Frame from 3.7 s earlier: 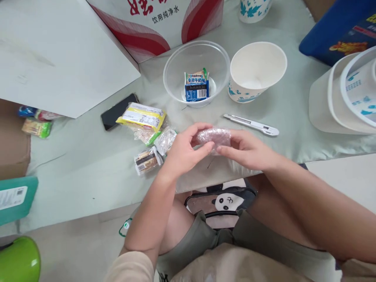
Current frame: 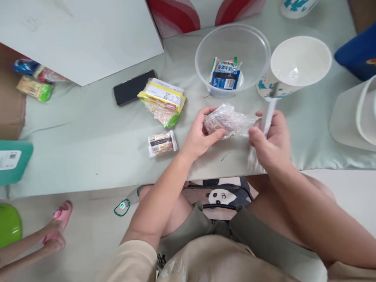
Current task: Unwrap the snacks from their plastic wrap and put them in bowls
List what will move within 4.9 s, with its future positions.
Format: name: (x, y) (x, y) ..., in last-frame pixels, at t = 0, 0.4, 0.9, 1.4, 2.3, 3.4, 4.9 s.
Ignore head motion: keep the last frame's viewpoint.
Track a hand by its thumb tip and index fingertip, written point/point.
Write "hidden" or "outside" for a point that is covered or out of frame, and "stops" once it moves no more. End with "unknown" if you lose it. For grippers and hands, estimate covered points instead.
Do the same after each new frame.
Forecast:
clear plastic wrap sheet: (230, 121) (224, 114) (212, 109) (212, 111) (229, 126) (214, 120) (227, 136)
green and brown snack packet: (219, 123) (216, 120) (207, 114) (207, 114) (224, 132) (227, 136) (230, 143)
white utility knife: (278, 113) (249, 124) (232, 121) (231, 122) (264, 117) (275, 117) (275, 117)
left hand: (228, 130)/(215, 111) (226, 125)/(212, 109) (220, 122)/(203, 105) (210, 126)/(204, 105) (223, 131)/(210, 129) (204, 119)/(203, 125) (194, 123)/(195, 109)

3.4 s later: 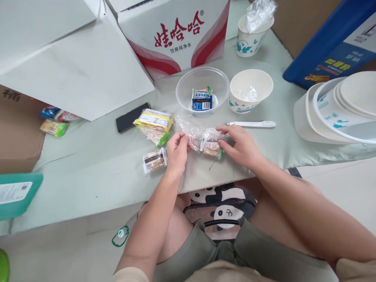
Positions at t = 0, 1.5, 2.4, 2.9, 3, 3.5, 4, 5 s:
clear plastic wrap sheet: (197, 135) (207, 146) (206, 183) (212, 177) (211, 174) (211, 175) (213, 166) (211, 164)
green and brown snack packet: (211, 146) (212, 152) (201, 156) (210, 153) (208, 143) (209, 148) (210, 129) (214, 88)
left hand: (189, 135)/(188, 140) (179, 139)/(179, 128) (185, 169)/(187, 167) (197, 185)/(193, 148) (197, 185)/(195, 148) (198, 186)/(200, 149) (197, 186)/(200, 149) (201, 172)/(195, 144)
right hand: (220, 141)/(214, 132) (241, 135)/(234, 136) (204, 162)/(195, 152) (206, 156)/(201, 141) (207, 150)/(202, 139) (206, 156)/(200, 140) unknown

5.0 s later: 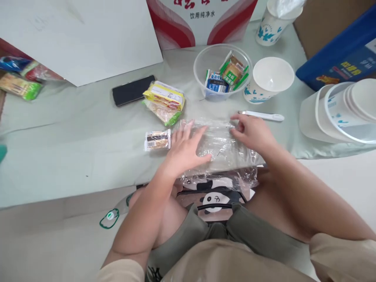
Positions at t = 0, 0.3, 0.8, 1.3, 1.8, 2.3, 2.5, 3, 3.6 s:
clear plastic wrap sheet: (217, 150) (220, 144) (227, 141) (228, 139) (227, 139) (226, 134) (227, 136) (230, 132) (236, 129)
left hand: (208, 156)/(205, 128) (198, 132)/(191, 122) (187, 110)/(187, 115) (187, 119)/(187, 121) (187, 120)/(188, 122) (187, 114)/(187, 118) (186, 116)/(187, 119) (190, 109)/(186, 115) (187, 109)/(183, 107)
right hand: (232, 130)/(229, 122) (241, 124)/(247, 128) (259, 115)/(254, 115) (269, 108)/(266, 115) (266, 105)/(264, 114) (262, 112)/(257, 104) (263, 106)/(258, 109) (278, 96)/(264, 101) (274, 103)/(268, 103)

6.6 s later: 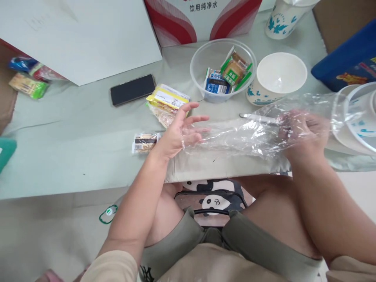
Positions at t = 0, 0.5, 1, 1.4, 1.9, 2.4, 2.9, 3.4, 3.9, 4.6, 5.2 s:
clear plastic wrap sheet: (261, 132) (260, 142) (255, 143) (235, 151) (210, 166) (242, 144) (245, 116) (238, 123) (232, 112) (226, 124) (225, 144)
left hand: (206, 137)/(200, 110) (189, 119)/(192, 117) (183, 103)/(192, 122) (201, 134)/(197, 119) (204, 153)/(208, 123) (185, 127)/(182, 129) (234, 133)/(225, 121) (225, 132)/(212, 137) (224, 135)/(202, 105) (209, 137)/(215, 133) (217, 134)/(209, 127)

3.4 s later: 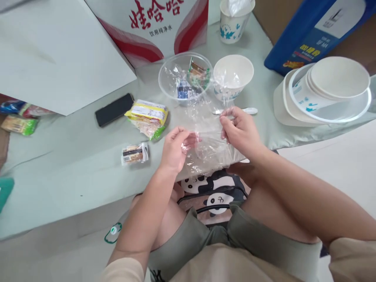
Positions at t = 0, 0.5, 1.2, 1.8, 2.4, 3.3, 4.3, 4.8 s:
clear plastic wrap sheet: (204, 121) (195, 113) (195, 125) (196, 142) (201, 131) (192, 137) (196, 131) (236, 63)
left hand: (194, 131)/(187, 138) (190, 134)/(173, 112) (184, 138)/(187, 134) (186, 134)/(182, 130) (188, 137)/(186, 130) (186, 132)/(173, 119) (194, 135)/(190, 129) (194, 144)/(192, 139)
right hand: (215, 119)/(220, 121) (216, 117)/(217, 121) (214, 140)/(211, 136) (201, 144)/(207, 133) (211, 135)/(212, 128) (201, 145)/(203, 144) (203, 131)/(202, 124) (247, 57)/(249, 53)

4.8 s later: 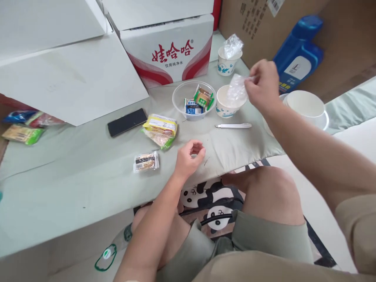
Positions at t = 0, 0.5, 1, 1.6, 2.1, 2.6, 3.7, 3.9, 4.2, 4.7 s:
clear plastic wrap sheet: (236, 90) (234, 97) (231, 102) stops
white utility knife: (234, 126) (234, 126) (234, 126) (234, 126) (234, 126) (234, 126) (229, 131) (235, 128) (233, 125) (221, 127)
yellow wrapped snack packet: (160, 125) (160, 125) (157, 126) (210, 137) (211, 150) (212, 153) (209, 150) (208, 149) (209, 148) (204, 133)
left hand: (206, 151)/(203, 146) (196, 152)/(196, 156) (203, 158)/(202, 164) (205, 160)/(206, 153) (213, 160)/(205, 147) (212, 162)/(206, 150) (208, 162)/(204, 150) (208, 161)/(203, 150) (209, 159)/(203, 148) (204, 143)/(201, 134)
right hand: (244, 86)/(246, 84) (217, 102)/(224, 102) (167, 138)/(152, 121) (216, 141)/(213, 130) (219, 153)/(216, 146) (219, 155)/(217, 148) (234, 134)/(233, 131) (234, 132)/(232, 130) (233, 129)/(232, 128) (223, 128)/(219, 134)

